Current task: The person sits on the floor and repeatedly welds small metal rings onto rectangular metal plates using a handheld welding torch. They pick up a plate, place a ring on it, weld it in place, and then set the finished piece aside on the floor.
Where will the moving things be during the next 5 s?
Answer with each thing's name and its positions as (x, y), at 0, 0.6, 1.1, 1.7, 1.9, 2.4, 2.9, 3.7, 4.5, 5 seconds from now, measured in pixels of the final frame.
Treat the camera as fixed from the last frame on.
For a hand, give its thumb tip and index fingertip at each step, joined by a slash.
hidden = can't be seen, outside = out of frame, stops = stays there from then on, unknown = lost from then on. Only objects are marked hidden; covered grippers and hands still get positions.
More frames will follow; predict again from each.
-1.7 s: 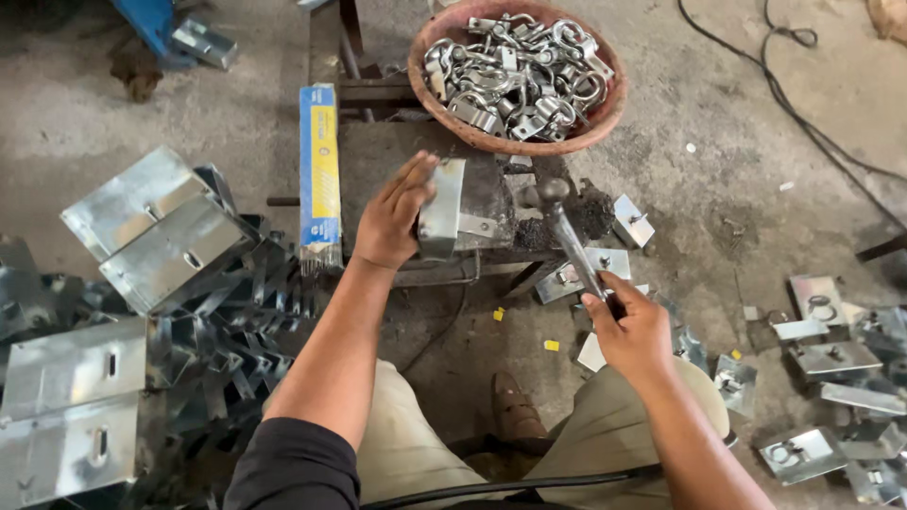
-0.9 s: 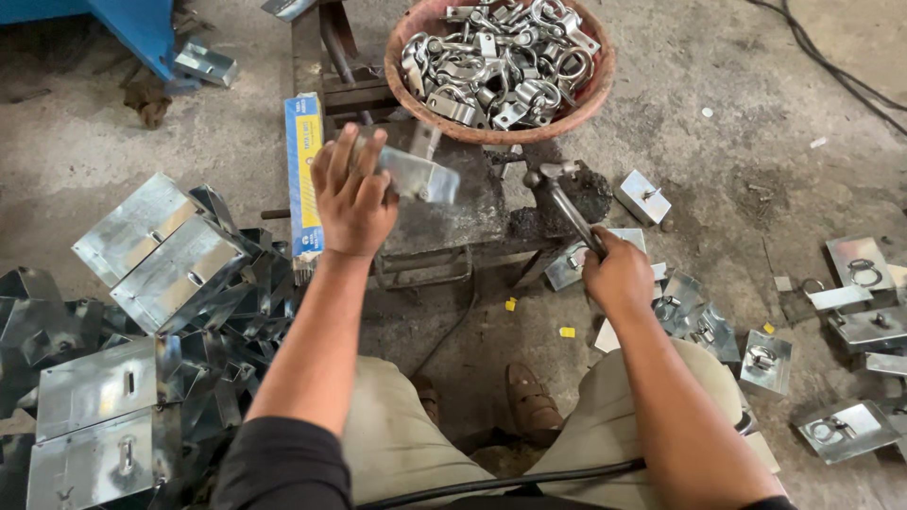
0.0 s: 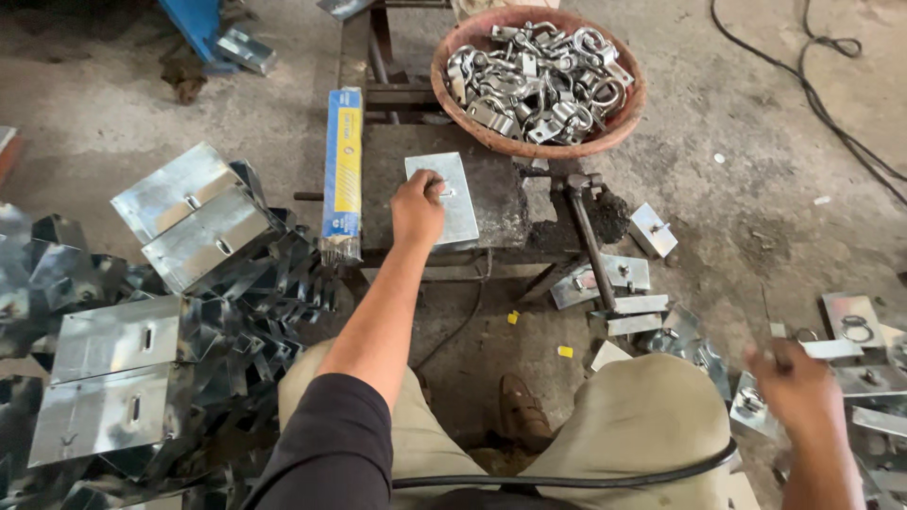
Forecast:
black welding electrode holder with cable: hidden (823, 335) (623, 256) (533, 254) (532, 252) (526, 251) (525, 249) (521, 246) (565, 238) (583, 240)
left hand: (435, 185)/(438, 179) (436, 186)/(437, 180) (427, 185)/(430, 178) (423, 184)/(423, 179) (424, 184)/(423, 179) (420, 182)/(422, 177) (418, 184)/(421, 177) (414, 183)/(418, 175) (413, 183)/(402, 171) (468, 246)/(402, 215)
right hand: (742, 354)/(760, 350) (811, 351)/(819, 333) (625, 243)/(622, 245) (504, 278)/(523, 269) (500, 276)/(520, 266) (496, 276)/(515, 267) (495, 275)/(515, 263) (490, 277)/(513, 262) (542, 254)/(551, 247) (567, 253)/(568, 251)

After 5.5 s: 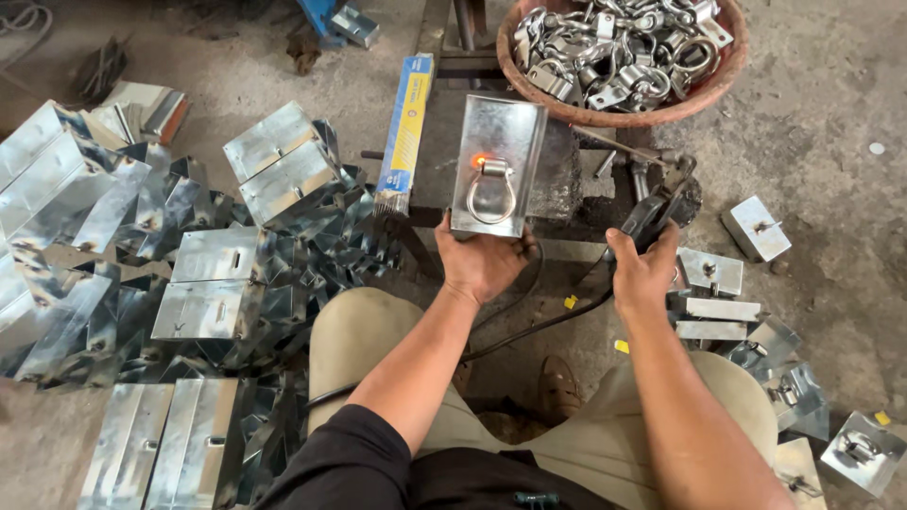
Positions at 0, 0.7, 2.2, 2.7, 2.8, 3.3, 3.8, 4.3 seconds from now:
rectangular metal box plate with attached ring: (497, 164) (491, 185) (499, 175) (497, 171) (498, 170) (508, 183) stops
black welding electrode holder with cable: (652, 215) (614, 213) (601, 209) (594, 205) (593, 203) (569, 184) (442, 252) (431, 241)
left hand: (447, 214)/(508, 212) (440, 221)/(438, 154) (447, 218)/(444, 152) (448, 215)/(445, 146) (449, 213)/(446, 145) (535, 305)/(524, 286) (575, 350)/(577, 326) (585, 348)/(583, 327)
right hand: (613, 236)/(640, 223) (577, 245)/(612, 210) (567, 248)/(584, 218) (563, 247)/(579, 217) (563, 245)/(579, 216) (595, 241)/(624, 196) (490, 288)/(486, 263) (490, 275)/(486, 248)

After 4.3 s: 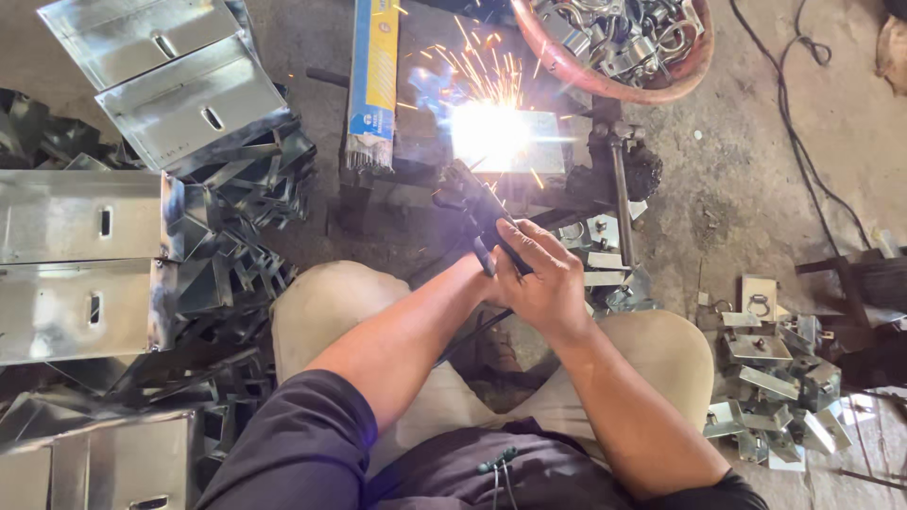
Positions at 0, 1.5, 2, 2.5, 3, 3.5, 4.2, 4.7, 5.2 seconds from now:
rectangular metal box plate with attached ring: (507, 142) (507, 142) (507, 142) (507, 142) (664, 282) (811, 414) outside outside hidden
black welding electrode holder with cable: (482, 215) (512, 215) (805, 319) (720, 425) (747, 433) (747, 433) (747, 433) (747, 433) hidden
left hand: (525, 317)/(516, 294) (519, 321)/(496, 300) (514, 415)/(486, 398) (429, 177)/(454, 80) unknown
right hand: (498, 252)/(505, 222) (524, 238)/(532, 206) (817, 304)/(747, 287) (663, 399)/(633, 385) (627, 429)/(612, 443) (624, 468)/(615, 476) (611, 478)/(602, 484) (646, 446)/(636, 450) (753, 360)/(744, 366)

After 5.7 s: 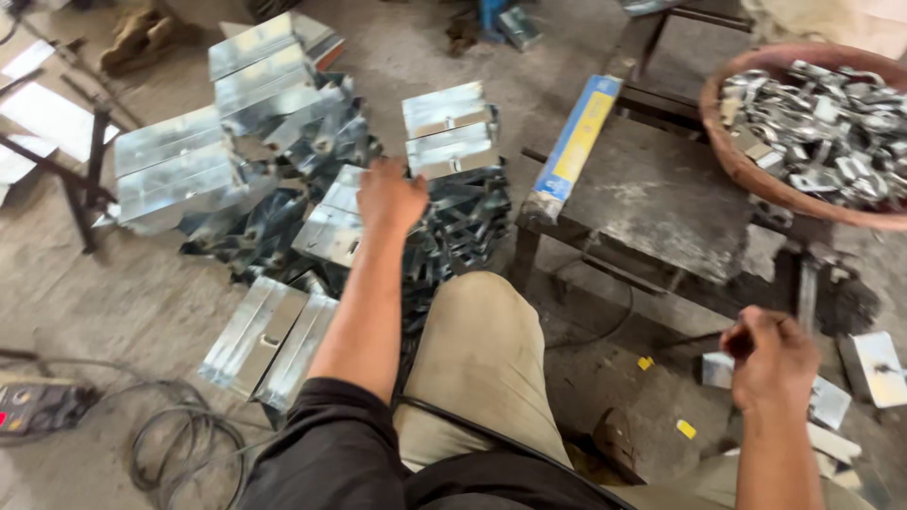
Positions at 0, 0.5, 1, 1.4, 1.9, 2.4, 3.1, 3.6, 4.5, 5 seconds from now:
metal-handled hammer: (806, 295) (806, 295) (806, 295) (806, 295) (806, 295) (806, 295) (776, 294) (776, 302) (757, 295) (741, 290)
slotted rectangular metal box plate: (452, 150) (434, 157) (613, 228) (631, 246) (639, 261) stops
shiny metal ring shackle with tab: hidden hidden hidden hidden (816, 199) (807, 208) (712, 213) (634, 246) (646, 254) (651, 250)
left hand: (423, 177)/(406, 161) (419, 174)/(418, 173) (579, 225)/(572, 224) (646, 272)/(628, 269) (825, 231)/(811, 205) (821, 253)/(793, 211) (703, 185)/(705, 201) (643, 225)/(649, 218) (656, 228)/(657, 227) (668, 232)/(662, 228)
right hand: (753, 312)/(751, 318) (684, 303)/(681, 307) (688, 309)/(682, 313) (681, 319)/(678, 321) (662, 322)/(662, 319) (704, 324)/(698, 328) (760, 322)/(761, 321) (762, 344)/(786, 340) outside (732, 387)/(743, 373)

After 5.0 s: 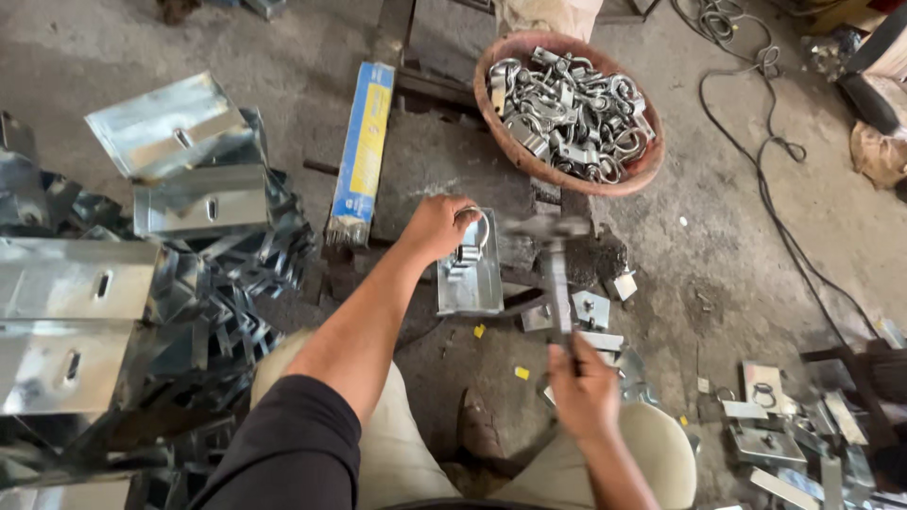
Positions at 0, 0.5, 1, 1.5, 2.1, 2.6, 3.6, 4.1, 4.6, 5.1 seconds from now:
metal-handled hammer: (557, 279) (551, 304) (590, 273) (578, 266) stops
black welding electrode holder with cable: hidden hidden hidden hidden hidden (747, 421) (529, 279) (518, 276) stops
slotted rectangular metal box plate: (469, 265) (469, 265) (469, 272) (482, 209) (468, 217) (456, 215) (449, 212) (448, 210) stops
shiny metal ring shackle with tab: (469, 239) (466, 244) (464, 250) (464, 231) (463, 209) (454, 205) (446, 206) hidden hidden hidden
left hand: (481, 220)/(474, 215) (478, 223)/(476, 218) (465, 224)/(461, 205) (472, 245)/(465, 236) (463, 209)/(463, 200) (449, 203)/(448, 190) (432, 199)/(436, 194) (433, 197)/(435, 191) (433, 195)/(435, 193) (420, 202)/(434, 193)
right hand: (558, 359)/(560, 341) (555, 355)/(564, 332) (597, 322)/(612, 306) (572, 303)/(582, 290) (685, 484)/(698, 494) (748, 425)/(737, 408) (500, 289)/(529, 268) (490, 290)/(519, 265) stops

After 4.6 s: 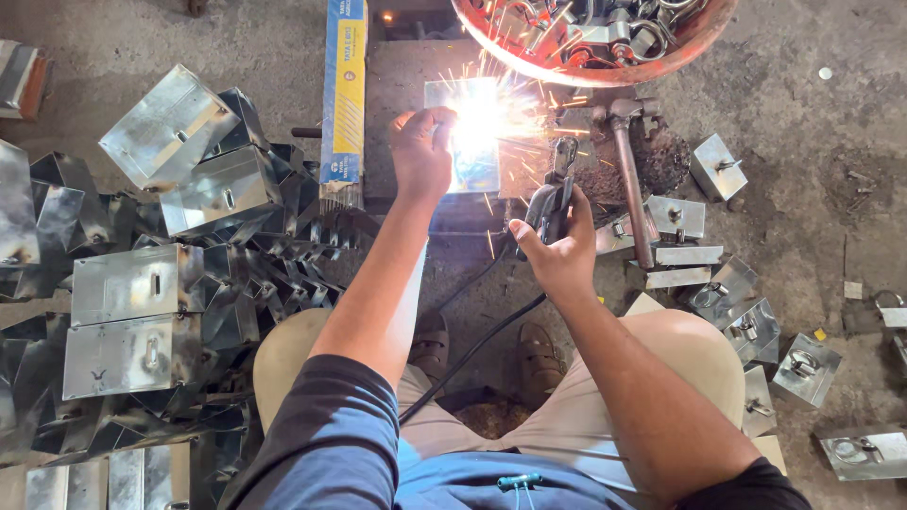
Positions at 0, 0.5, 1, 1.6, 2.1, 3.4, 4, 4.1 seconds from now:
black welding electrode holder with cable: (553, 200) (551, 201) (565, 199) (611, 175) (658, 208) (595, 224) (592, 215) (594, 215)
slotted rectangular metal box plate: (462, 136) (462, 138) (462, 137) (462, 138) (463, 161) (474, 159) stops
shiny metal ring shackle with tab: hidden hidden (463, 131) (460, 129) (479, 158) hidden hidden hidden
left hand: (451, 123)/(453, 119) (442, 134)/(453, 120) (451, 128)/(453, 122) (499, 187)/(420, 157) (423, 193)/(422, 184) (420, 213)/(414, 126) (424, 208)/(417, 122) (426, 208)/(418, 121)
right hand: (517, 224)/(552, 187) (514, 224)/(551, 185) (526, 216)/(571, 179) (572, 216)/(647, 159) (620, 246)/(691, 194) (584, 250)/(606, 205) (585, 242)/(602, 203) (586, 241)/(601, 200)

